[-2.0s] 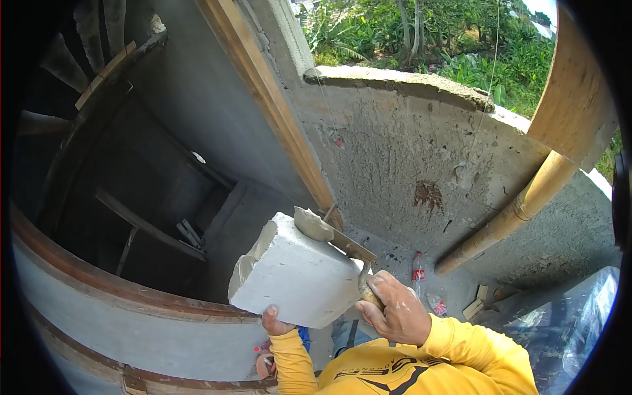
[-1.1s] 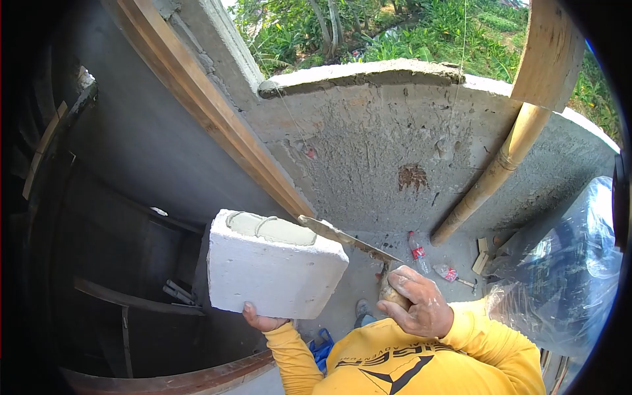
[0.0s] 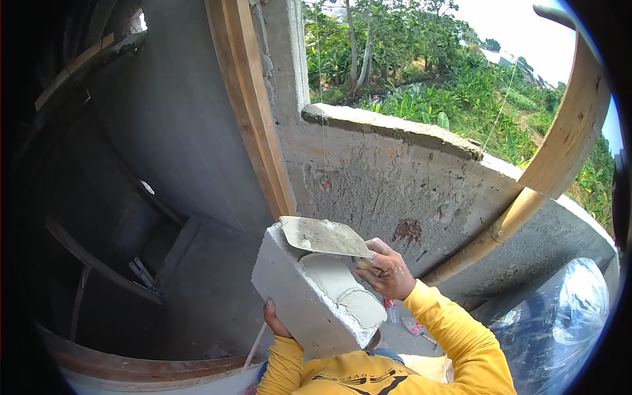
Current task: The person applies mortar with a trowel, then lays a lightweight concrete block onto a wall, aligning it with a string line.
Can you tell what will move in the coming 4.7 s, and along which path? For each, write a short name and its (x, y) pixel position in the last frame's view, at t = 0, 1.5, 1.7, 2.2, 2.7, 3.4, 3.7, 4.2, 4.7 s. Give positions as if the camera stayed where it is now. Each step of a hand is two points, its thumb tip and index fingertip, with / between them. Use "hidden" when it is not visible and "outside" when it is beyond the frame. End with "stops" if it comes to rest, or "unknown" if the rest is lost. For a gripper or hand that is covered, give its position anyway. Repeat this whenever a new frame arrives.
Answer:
white lightweight concrete block: (314, 294) (381, 280) (406, 278) (442, 265) (460, 108) (378, 56) (380, 57) (377, 60) (355, 64)
plumb line string with red weight: (322, 109) (322, 109) (322, 109) (322, 109) (322, 109) (322, 109) (322, 109) (321, 79) (321, 75)
left hand: (265, 303)/(281, 281) (346, 290)/(352, 278) (371, 283)/(376, 269) (404, 264)/(404, 252) (332, 137)/(336, 122) (296, 113)/(293, 107) (336, 140)/(329, 116) (330, 143)/(325, 141) (298, 99)/(293, 101)
right hand: (358, 274)/(353, 252) (411, 336)/(407, 330) (415, 324)/(410, 318) (449, 304)/(473, 289) (466, 170)/(507, 153) (395, 73)/(416, 67) (401, 74)/(416, 70) (402, 75)/(411, 70) (383, 71)/(389, 68)

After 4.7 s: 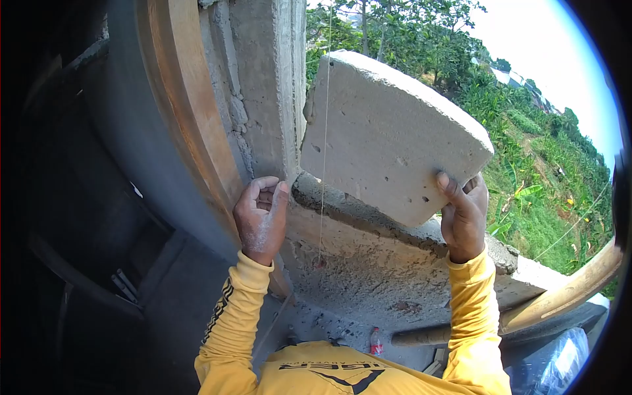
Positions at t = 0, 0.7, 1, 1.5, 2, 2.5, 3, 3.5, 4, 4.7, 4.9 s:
white lightweight concrete block: (393, 138) (369, 144) (369, 145) (369, 146) (369, 146) (368, 147) (366, 148) (365, 148) (365, 148) (365, 151) (370, 148)
right hand: (445, 177)/(447, 151) (422, 172)/(427, 145) (420, 173)/(426, 145) (419, 173)/(424, 146) (419, 175)/(422, 147) (416, 178)/(419, 147) (411, 184)/(420, 146) (407, 185)/(420, 148) (408, 187)/(420, 150) (412, 185)/(423, 144) (417, 190)/(436, 142)

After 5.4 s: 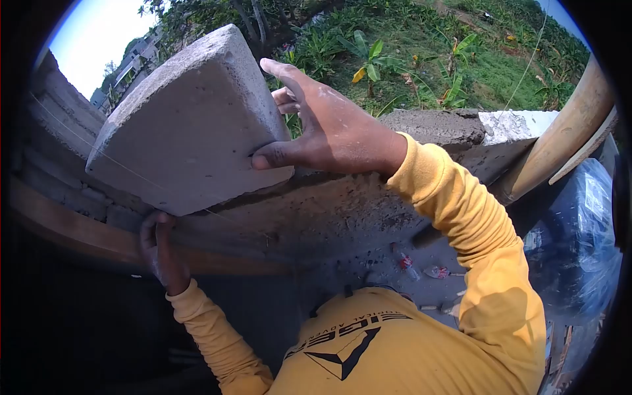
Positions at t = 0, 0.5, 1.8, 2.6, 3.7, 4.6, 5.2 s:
white lightweight concrete block: (193, 128) (190, 137) (187, 138) (187, 141) (185, 134) stops
right hand: (256, 174)/(268, 65) (247, 176)/(250, 87) (245, 173)/(251, 86) (244, 175)/(250, 97) (245, 180)/(257, 120) (250, 176)/(260, 85) (253, 175)/(263, 83)

